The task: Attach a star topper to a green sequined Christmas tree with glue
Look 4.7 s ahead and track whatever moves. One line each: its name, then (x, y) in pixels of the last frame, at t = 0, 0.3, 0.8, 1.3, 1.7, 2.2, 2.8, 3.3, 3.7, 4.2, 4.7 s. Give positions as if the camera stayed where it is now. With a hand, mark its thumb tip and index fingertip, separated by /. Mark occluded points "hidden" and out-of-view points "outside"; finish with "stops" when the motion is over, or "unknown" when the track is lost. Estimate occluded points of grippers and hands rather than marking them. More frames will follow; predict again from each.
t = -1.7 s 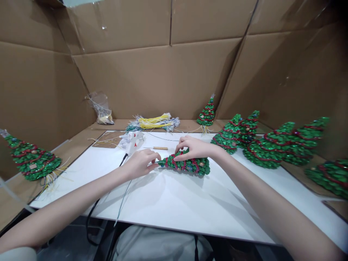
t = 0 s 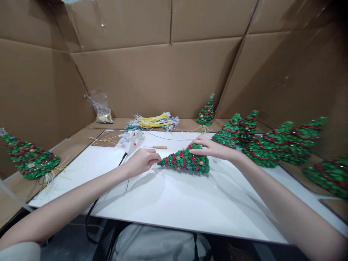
left hand: (158, 159)/(161, 164) (150, 165)/(159, 158) (149, 159)/(155, 160) (155, 162)/(159, 160) (152, 161)/(154, 164) (156, 160)/(158, 162) (159, 165)/(164, 161) (156, 160)/(158, 164) (157, 164)/(160, 162) (156, 162)/(158, 165) (152, 165)/(156, 164)

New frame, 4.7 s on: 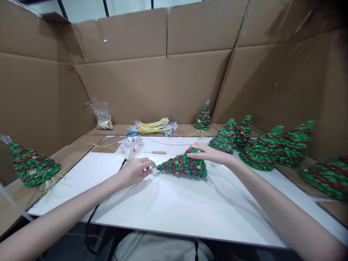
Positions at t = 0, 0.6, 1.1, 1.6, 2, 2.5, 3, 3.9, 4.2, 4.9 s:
left hand: (151, 170)/(155, 169) (155, 167)/(158, 169) (154, 168)/(155, 168) (159, 165)/(159, 169) (160, 166)/(159, 169) (159, 166)/(158, 168) (158, 167)/(157, 169) stops
right hand: (188, 155)/(188, 156) (188, 154)/(188, 155) (188, 154)/(188, 155) (187, 154)/(188, 155) (196, 144)/(190, 145) (207, 163)/(211, 168) (211, 154)/(214, 157) (213, 159)/(205, 157) (195, 166)/(200, 172) (195, 157)/(190, 160)

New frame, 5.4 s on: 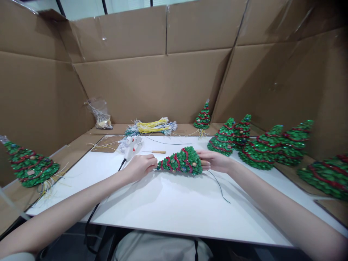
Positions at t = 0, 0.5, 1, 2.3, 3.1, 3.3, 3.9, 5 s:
right hand: (196, 156)/(190, 158) (197, 157)/(190, 157) (193, 154)/(200, 160) (205, 154)/(213, 161) (219, 153)/(226, 163) (209, 161)/(210, 160) (208, 171)/(209, 172) (202, 160)/(205, 161)

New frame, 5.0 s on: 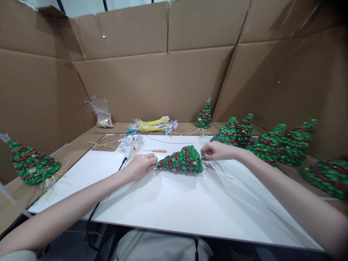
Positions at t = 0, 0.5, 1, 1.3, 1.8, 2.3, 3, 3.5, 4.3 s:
right hand: (203, 159)/(207, 160) (200, 164)/(202, 163) (195, 164)/(192, 165) (192, 166)/(186, 164) (191, 167)/(185, 164) (192, 165)/(187, 164) (191, 166)/(191, 163) (188, 167)/(187, 164) (186, 167)/(186, 164)

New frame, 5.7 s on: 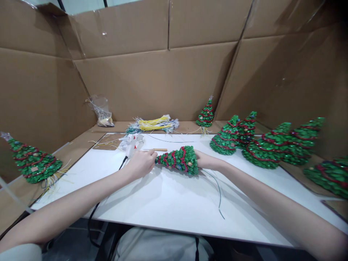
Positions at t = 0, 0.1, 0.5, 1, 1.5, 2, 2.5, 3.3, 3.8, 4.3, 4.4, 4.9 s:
white hot glue gun: (134, 143) (134, 143) (134, 143) (134, 143) (134, 143) (134, 143) (134, 142) (138, 165) stops
left hand: (153, 159)/(152, 160) (152, 160)/(152, 161) (153, 160)/(153, 162) (153, 160)/(153, 163) (150, 158)/(148, 161) (130, 155)/(127, 153) (137, 147)/(134, 148) (137, 171)/(132, 173) stops
right hand: (184, 166)/(179, 160) (185, 167)/(179, 161) (184, 167)/(178, 160) (185, 166)/(178, 160) (184, 166)/(179, 160) (183, 166)/(180, 163) (184, 165)/(177, 160) (184, 165)/(175, 159) (184, 165)/(176, 161) (182, 167)/(172, 158) stops

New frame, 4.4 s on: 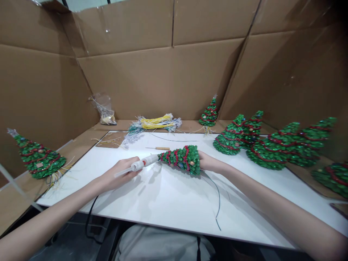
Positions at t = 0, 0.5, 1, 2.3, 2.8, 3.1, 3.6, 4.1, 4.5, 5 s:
white hot glue gun: (143, 163) (143, 163) (143, 163) (143, 164) (143, 164) (142, 164) (143, 164) (129, 148) (129, 148) (127, 151)
left hand: (140, 169)/(135, 172) (140, 169)/(135, 172) (140, 168)/(135, 171) (140, 170)/(135, 172) (139, 170)/(135, 172) (139, 169)/(134, 172) (140, 170)/(135, 172) (132, 153)/(128, 158) (131, 153)/(128, 156) (112, 162)/(113, 164)

